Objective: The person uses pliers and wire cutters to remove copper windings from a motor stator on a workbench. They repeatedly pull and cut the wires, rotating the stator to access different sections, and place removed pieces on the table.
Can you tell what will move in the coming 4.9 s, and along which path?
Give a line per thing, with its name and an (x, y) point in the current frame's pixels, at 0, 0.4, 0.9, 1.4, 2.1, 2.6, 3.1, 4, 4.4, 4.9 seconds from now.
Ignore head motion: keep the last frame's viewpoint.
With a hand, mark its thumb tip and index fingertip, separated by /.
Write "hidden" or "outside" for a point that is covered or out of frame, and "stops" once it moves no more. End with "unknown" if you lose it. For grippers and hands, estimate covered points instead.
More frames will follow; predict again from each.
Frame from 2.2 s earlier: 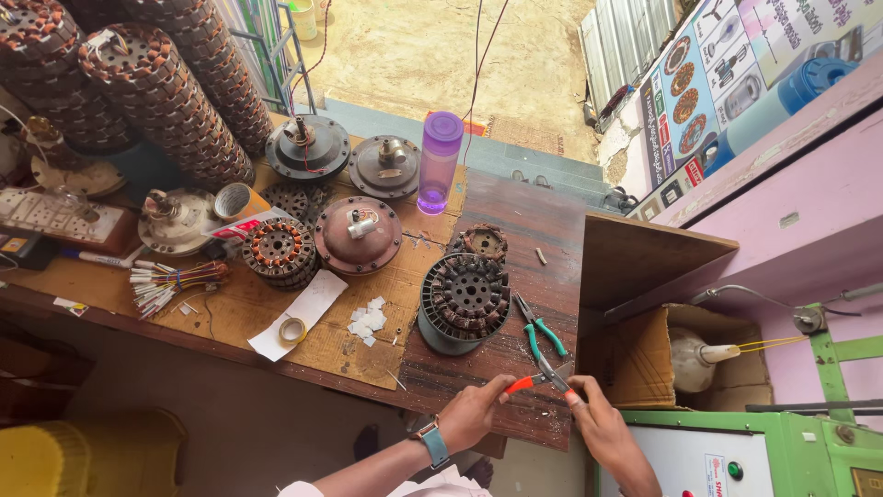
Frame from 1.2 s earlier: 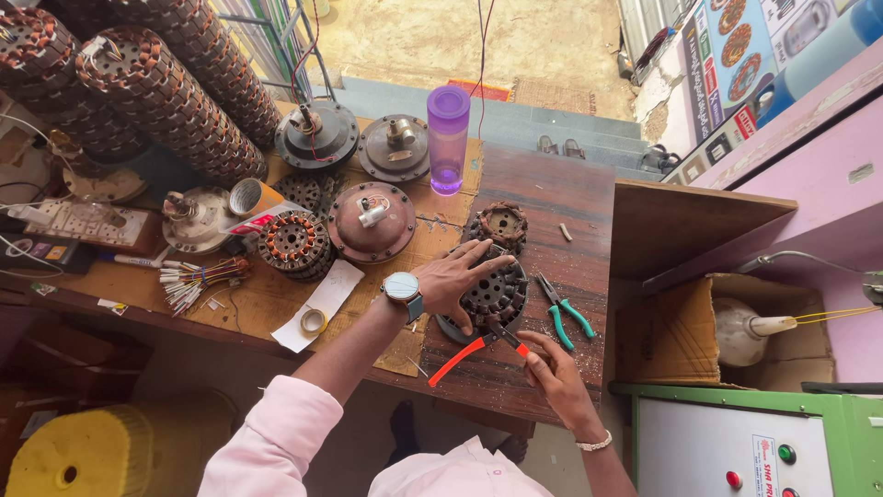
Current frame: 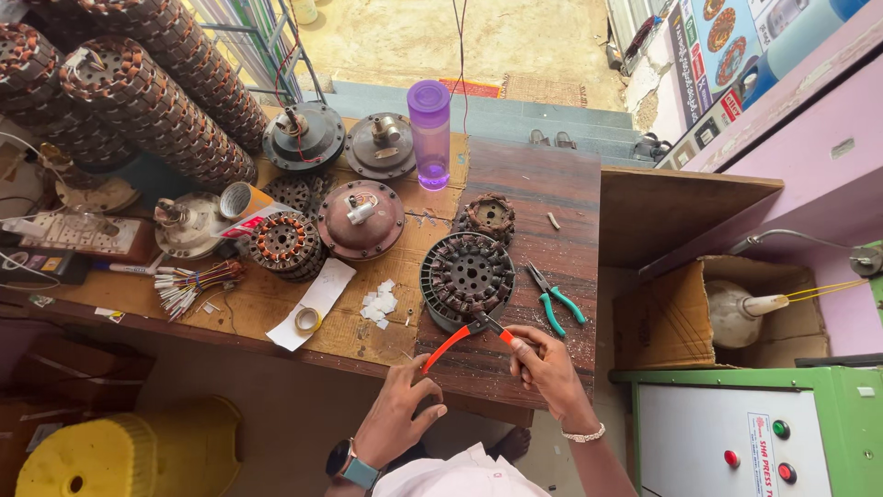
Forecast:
orange-handled wire cutters: (475, 333) (479, 351) (465, 356) (478, 354) (556, 372) (578, 360) (593, 356) (614, 325) (602, 310) (602, 328)
dark stator with burnt copper windings: (472, 275) (472, 275) (472, 275) (472, 275) (472, 275) (469, 273) (480, 275) (470, 249) (482, 275) (482, 275)
left hand: (443, 403)/(435, 386) (474, 451)/(478, 417) (423, 382)/(426, 373) (399, 380)/(412, 372) (451, 317)/(454, 307) (451, 321)/(454, 310) (479, 303)/(485, 282) (512, 324)/(523, 281) (579, 331)/(579, 299) (561, 350)/(562, 331)
right hand: (516, 342)/(506, 330) (489, 354)/(455, 363) (462, 361)/(439, 370) (465, 361)/(473, 361) (541, 381)/(580, 336) (564, 364)/(575, 330) (573, 365)/(579, 343) (638, 327)/(616, 305) (619, 315)/(594, 297) (603, 337)/(581, 333)

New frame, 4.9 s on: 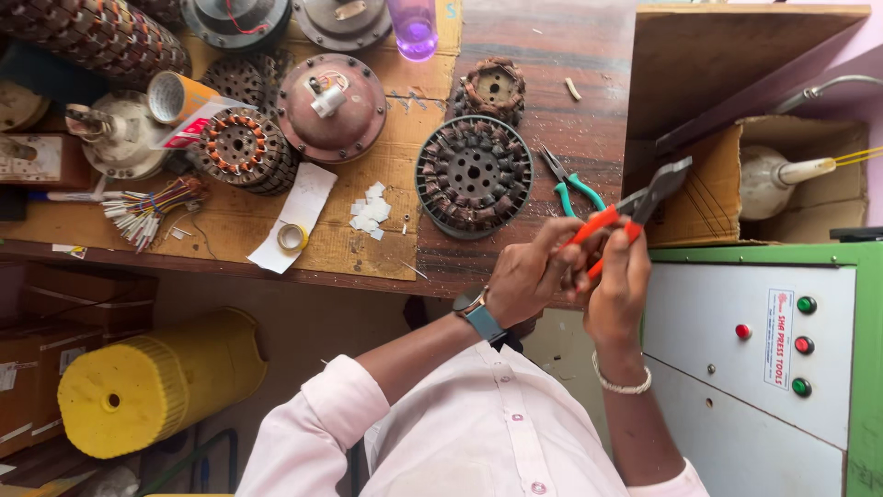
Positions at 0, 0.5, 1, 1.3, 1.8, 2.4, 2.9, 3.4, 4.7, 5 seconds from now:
orange-handled wire cutters: (622, 221) (575, 241) (479, 253) (480, 236) (487, 224) (472, 233) (484, 250) (482, 241) (465, 260) (460, 268)
dark stator with burnt copper windings: (473, 173) (473, 173) (473, 173) (477, 171) (486, 151) (476, 175) (479, 186) (473, 178) (439, 174) (439, 174)
left hand: (571, 249)/(572, 226) (502, 253)/(510, 231) (431, 158)/(436, 150) (465, 115)/(458, 96) (468, 94)/(478, 85) (460, 127)/(473, 118) (514, 209)/(502, 122) (512, 193)/(492, 111) (482, 342)/(459, 336) (419, 264)/(414, 251)
right hand: (623, 232)/(596, 227) (604, 276)/(605, 246) (520, 278)/(512, 250) (522, 264)/(511, 239) (519, 238)/(517, 227) (523, 253)/(524, 235) (523, 269)/(521, 251) (519, 267)/(517, 248) (473, 269)/(438, 283) (456, 274)/(432, 288)

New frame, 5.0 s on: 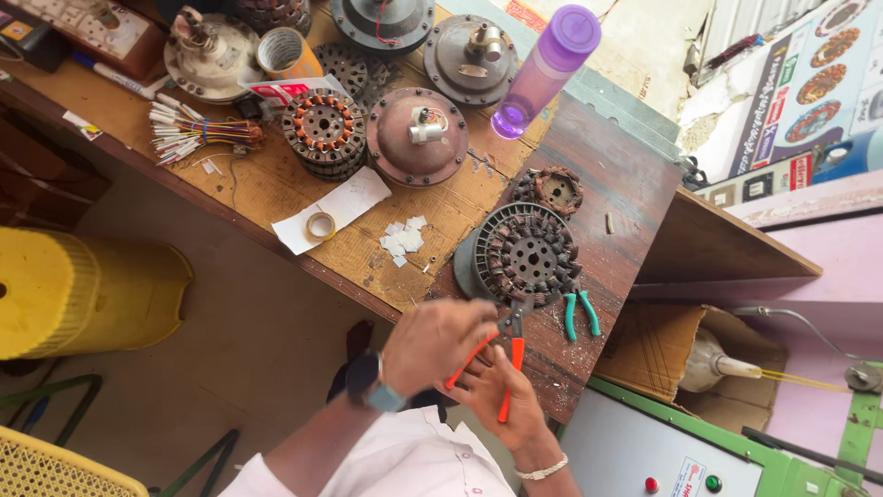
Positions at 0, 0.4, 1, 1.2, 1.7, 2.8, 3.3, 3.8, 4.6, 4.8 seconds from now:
orange-handled wire cutters: (504, 345) (503, 341) (514, 333) (541, 362) (533, 355) (533, 355) (533, 355) (480, 326) (458, 257) (458, 257)
dark stator with burnt copper windings: (531, 258) (536, 259) (538, 259) (540, 256) (535, 268) (581, 276) (548, 266) stops
left hand: (489, 331)/(484, 316) (516, 271)/(509, 222) (511, 266)/(510, 227) (517, 268)/(512, 223) (544, 325)/(588, 237) (535, 277)/(517, 205) (393, 283)/(397, 284) (411, 265)/(411, 254) (425, 231)/(434, 210) (407, 229)/(415, 212)
right hand: (500, 349)/(469, 352) (490, 352)/(472, 351) (505, 340)/(512, 339) (524, 362)/(537, 355) (555, 345)/(564, 338) (536, 294)/(596, 240) (530, 361)/(556, 337) (480, 332)/(487, 322) (567, 437)/(565, 425) (591, 415)/(589, 403)

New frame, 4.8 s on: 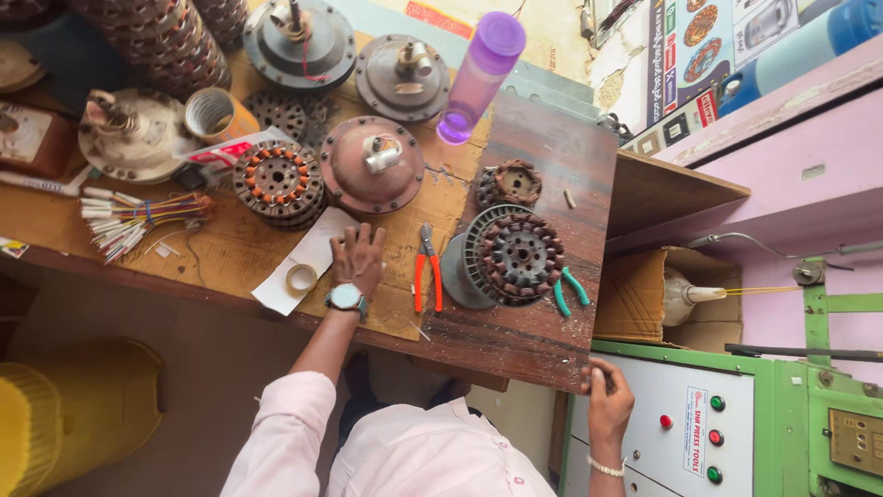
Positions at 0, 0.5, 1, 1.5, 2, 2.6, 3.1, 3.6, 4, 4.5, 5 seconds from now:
teal-handled long-nose pliers: (566, 282) (568, 276) (566, 307) (605, 323) (630, 316) (613, 323) (591, 340) (582, 331) (572, 334) (564, 325) (554, 328)
dark stator with burnt copper windings: (523, 255) (523, 255) (523, 255) (528, 245) (547, 248) (516, 257) (517, 269) (518, 265) (516, 263) stops
left hand: (375, 253)/(379, 235) (379, 286)/(382, 281) (537, 289)/(529, 244) (522, 293)/(551, 216) (535, 309)/(566, 216) (546, 206)/(519, 202) (535, 211)/(520, 216) (534, 205)/(513, 218) (528, 204)/(509, 214) stops
right hand: (596, 371)/(590, 360) (568, 287)/(579, 272) (559, 295)/(559, 285) (599, 335)/(593, 312) (610, 333)/(609, 305) (588, 335)/(577, 306) (553, 339)/(557, 299) (547, 346)/(565, 301) (560, 357)/(536, 356) (548, 346)/(537, 309) (533, 341)/(534, 350)

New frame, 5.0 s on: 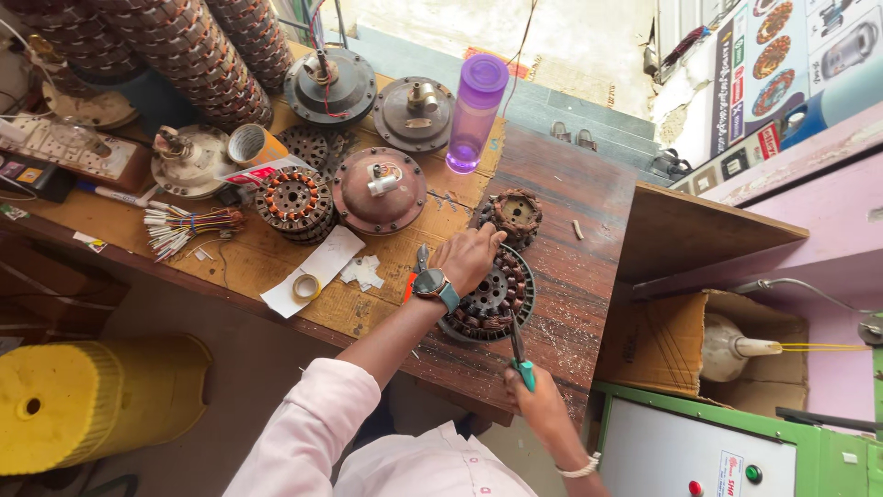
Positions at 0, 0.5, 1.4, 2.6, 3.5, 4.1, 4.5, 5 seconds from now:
teal-handled long-nose pliers: (521, 360) (516, 368) (543, 421) (529, 367) (519, 363) (515, 367) (502, 364) (511, 357)
left hand: (501, 233)/(488, 237) (500, 229)/(486, 235) (507, 263)/(499, 239) (508, 250)/(490, 239) stops
right hand: (509, 373)/(511, 382) (520, 375)/(488, 359) (528, 404)/(532, 412) (528, 373)/(535, 348) (517, 368)/(526, 330) (497, 377)/(491, 374) (495, 375)/(491, 351) (494, 360)/(499, 353)

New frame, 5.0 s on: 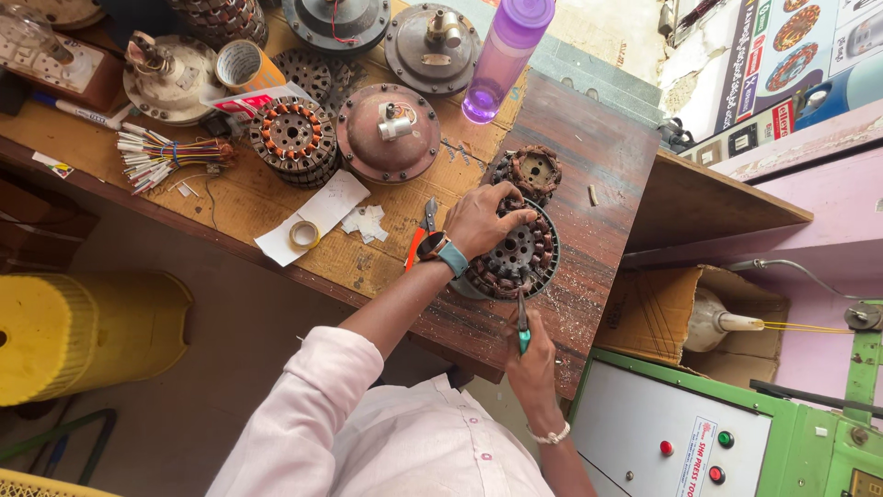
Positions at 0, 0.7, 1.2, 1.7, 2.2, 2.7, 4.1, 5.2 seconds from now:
teal-handled long-nose pliers: (523, 326) (538, 342) (539, 333) (542, 328) (545, 340) (551, 328) (524, 323) (521, 340)
right hand: (505, 328)/(510, 321) (546, 341)/(551, 333) (544, 347)/(555, 320) (548, 339)/(549, 314) (551, 350)/(553, 325) (558, 344)/(559, 322) (513, 326)/(517, 316) (521, 345)/(505, 332)

